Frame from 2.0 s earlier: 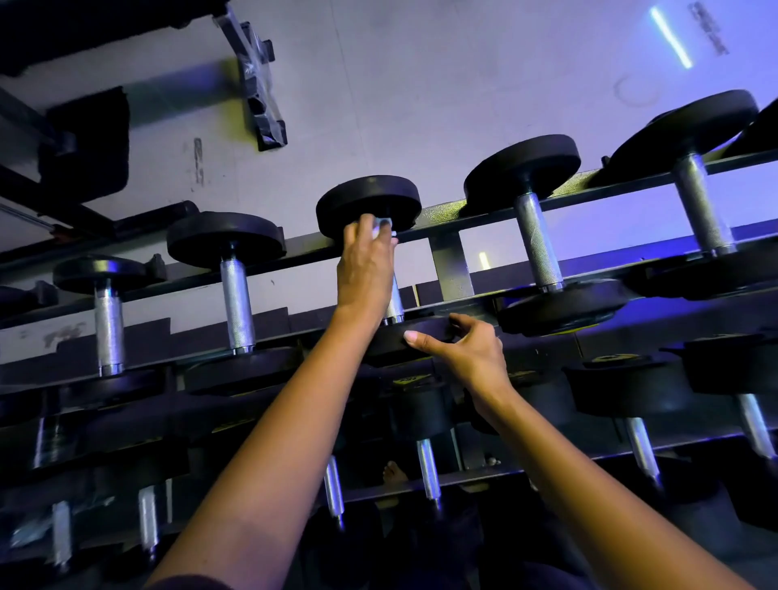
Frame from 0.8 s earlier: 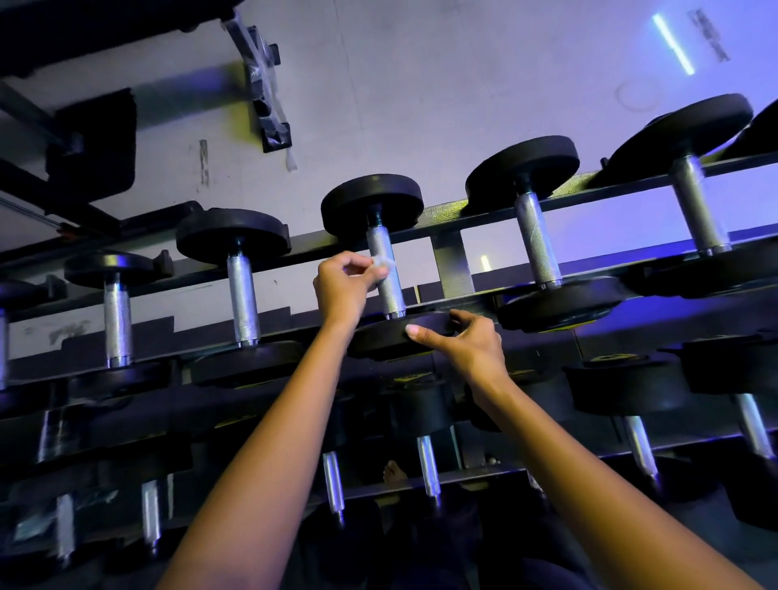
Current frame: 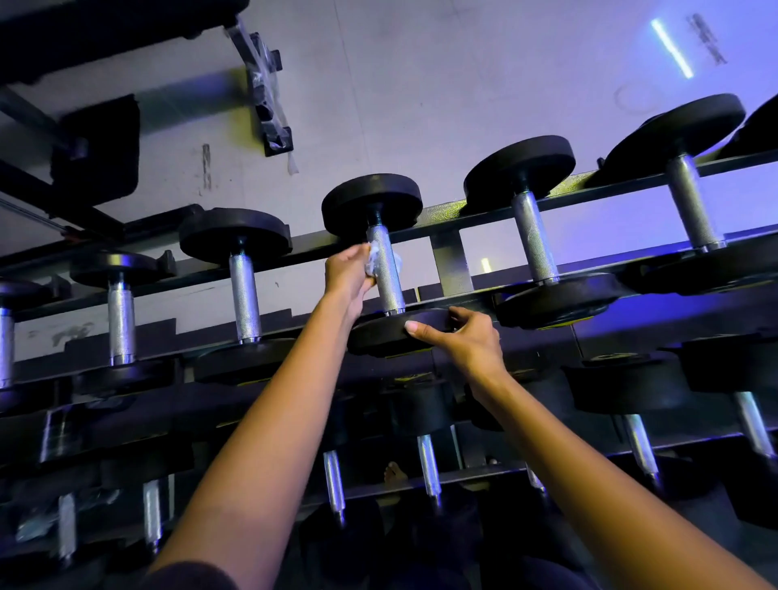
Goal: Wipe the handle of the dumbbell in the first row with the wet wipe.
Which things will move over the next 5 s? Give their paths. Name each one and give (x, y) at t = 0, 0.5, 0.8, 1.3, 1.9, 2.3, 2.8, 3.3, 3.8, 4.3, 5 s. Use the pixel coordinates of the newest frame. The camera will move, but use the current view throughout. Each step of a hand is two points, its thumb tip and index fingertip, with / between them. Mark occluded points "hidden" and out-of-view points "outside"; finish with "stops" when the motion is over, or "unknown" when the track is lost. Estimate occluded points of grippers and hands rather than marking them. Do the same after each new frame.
white wet wipe: (377, 259) (378, 255) (361, 257) (368, 260) (370, 255) (377, 258) (385, 261) (394, 265) (385, 285) (366, 247) (375, 266)
left hand: (371, 247)/(383, 248) (370, 255)/(381, 251) (353, 262)/(357, 256) (365, 248)/(374, 252) (374, 254)/(372, 246) (415, 279)/(404, 271) (409, 283)/(401, 282) (403, 271)/(395, 267) (381, 291)/(390, 278) (366, 262)/(363, 252) (381, 277)/(376, 270)

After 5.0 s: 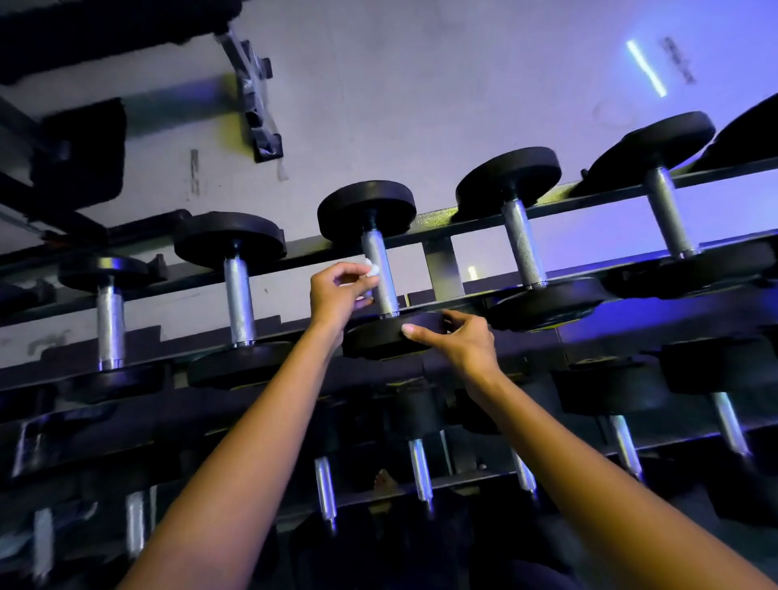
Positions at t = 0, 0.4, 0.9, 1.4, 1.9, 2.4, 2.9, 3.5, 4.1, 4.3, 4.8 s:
white wet wipe: (371, 270) (385, 300) (465, 281) (560, 236) (549, 271) (539, 276) (529, 281) (507, 287) (518, 197) (527, 199) (479, 213)
left hand: (377, 282)/(372, 274) (392, 307)/(386, 300) (474, 272)/(472, 262) (563, 237)/(564, 228) (547, 284)/(549, 282) (560, 273)/(560, 279) (528, 286)/(532, 288) (510, 297)/(511, 279) (522, 201)/(511, 192) (528, 217)/(519, 212) (488, 220)/(488, 216)
right hand: (397, 326)/(432, 312) (409, 325)/(430, 320) (517, 296)/(514, 305) (633, 273)/(614, 275) (562, 286)/(568, 290) (568, 291)/(576, 288) (568, 289)/(576, 286) (569, 288)/(579, 279) stops

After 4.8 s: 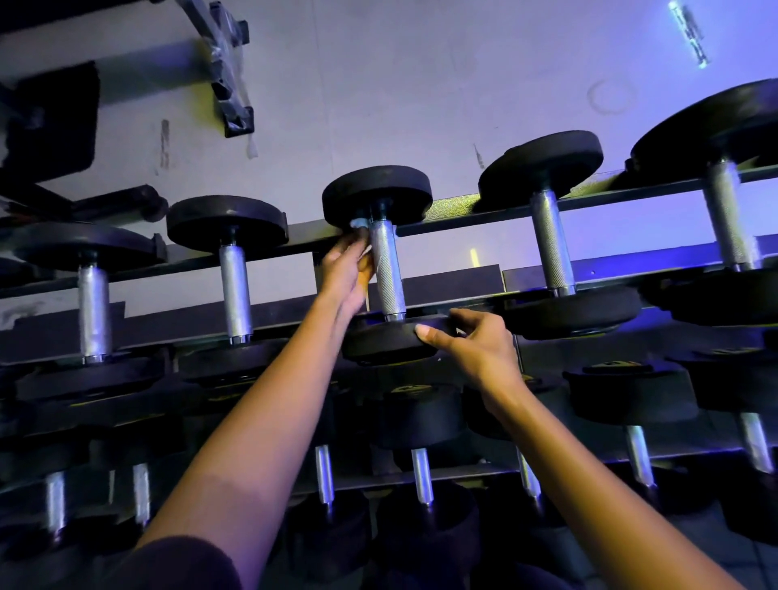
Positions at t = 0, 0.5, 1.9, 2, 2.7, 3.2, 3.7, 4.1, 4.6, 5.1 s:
white wet wipe: (360, 226) (384, 213) (395, 278) (390, 239) (376, 283) (367, 238) (402, 247) (405, 261) (409, 278) (399, 254)
left hand: (367, 235)/(373, 229) (391, 232)/(385, 222) (391, 282)/(393, 268) (389, 245)/(388, 230) (375, 288)/(374, 281) (369, 247)/(368, 240) (403, 244)/(398, 243) (426, 291)/(401, 286) (416, 269)/(402, 269) (402, 274)/(399, 266)

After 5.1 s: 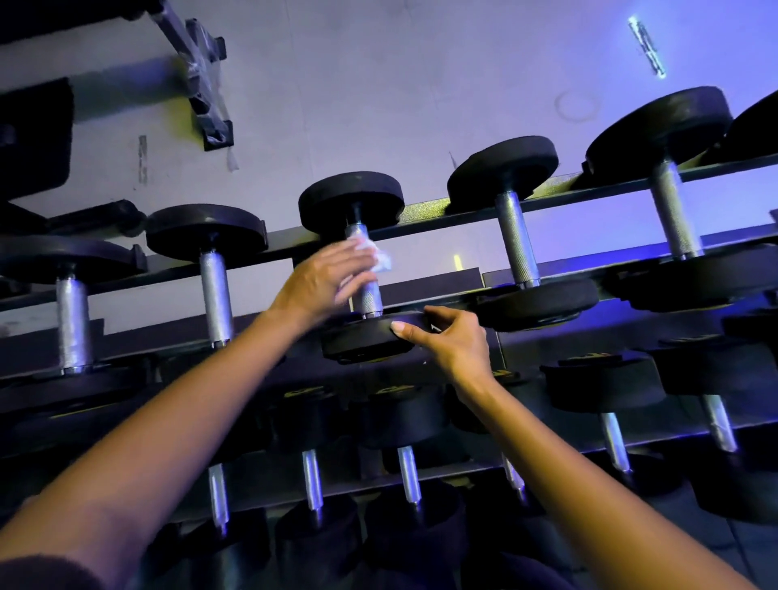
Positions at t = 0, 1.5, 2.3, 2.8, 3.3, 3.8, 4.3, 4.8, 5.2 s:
white wet wipe: (373, 255) (346, 252) (346, 249) (353, 281) (416, 292) (515, 284) (545, 256) (532, 265) (523, 271)
left hand: (376, 274)/(374, 267) (355, 252)/(360, 251) (352, 246)/(364, 259) (360, 276)/(355, 287) (423, 275)/(421, 271) (524, 270)/(510, 263) (557, 245)/(552, 243) (534, 281)/(545, 280) (542, 276)/(541, 283)
right hand: (385, 323)/(421, 307) (387, 324)/(419, 307) (390, 324)/(421, 306) (393, 325)/(414, 312) (450, 314)/(450, 336) (567, 297)/(564, 318) (571, 282)/(570, 298) (549, 294)/(557, 299) (554, 293)/(563, 298)

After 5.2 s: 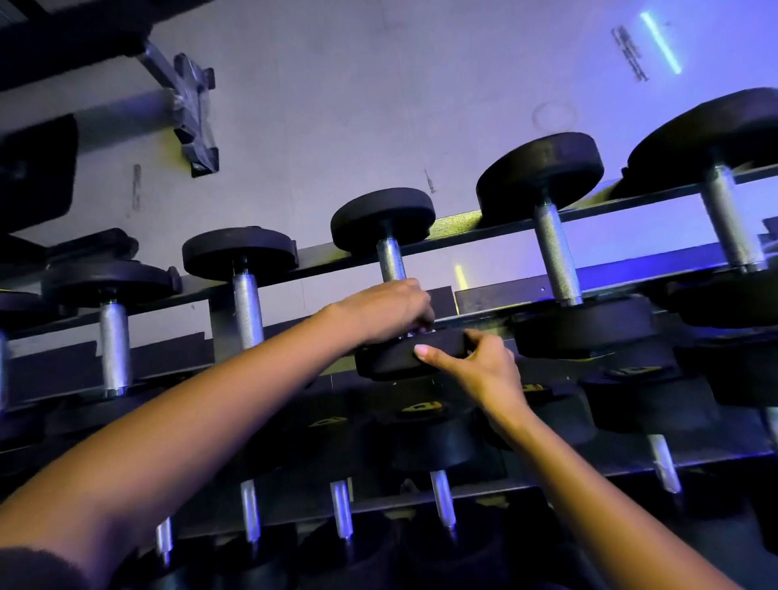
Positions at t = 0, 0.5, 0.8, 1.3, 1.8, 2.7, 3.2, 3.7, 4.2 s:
white wet wipe: (393, 321) (391, 325) (385, 325) (376, 325) (386, 239) (400, 234) (374, 243) (397, 252) (395, 279)
left hand: (420, 323)/(425, 328) (403, 334)/(394, 334) (390, 340)/(398, 316) (371, 328)/(369, 300) (383, 245)/(382, 242) (408, 249)/(400, 234) (378, 247)/(374, 244) (396, 255)/(397, 252) (399, 286)/(396, 277)

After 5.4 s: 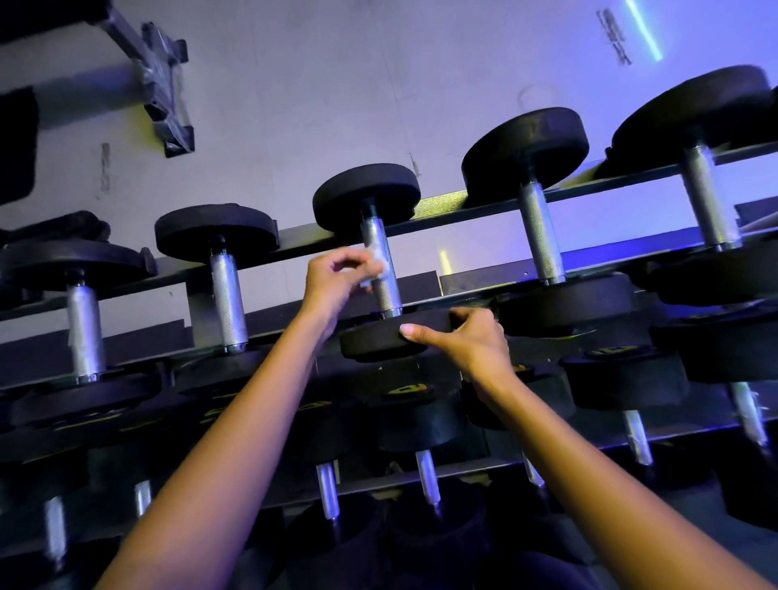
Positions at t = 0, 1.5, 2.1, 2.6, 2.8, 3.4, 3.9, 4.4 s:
white wet wipe: (374, 269) (389, 242) (391, 227) (393, 274) (383, 236) (365, 258) (364, 245) (382, 288)
left hand: (379, 270)/(372, 264) (393, 282)/(387, 277) (399, 267)/(388, 270) (382, 295)/(393, 285) (392, 253)/(387, 251) (371, 256)/(370, 255) (364, 241)/(373, 240) (396, 298)/(379, 293)
right hand: (396, 325)/(429, 326) (395, 350)/(418, 299) (385, 345)/(417, 304) (397, 332)/(422, 297) (400, 331)/(424, 297) (400, 332)/(423, 296) (398, 335)/(423, 301) (405, 330)/(431, 301)

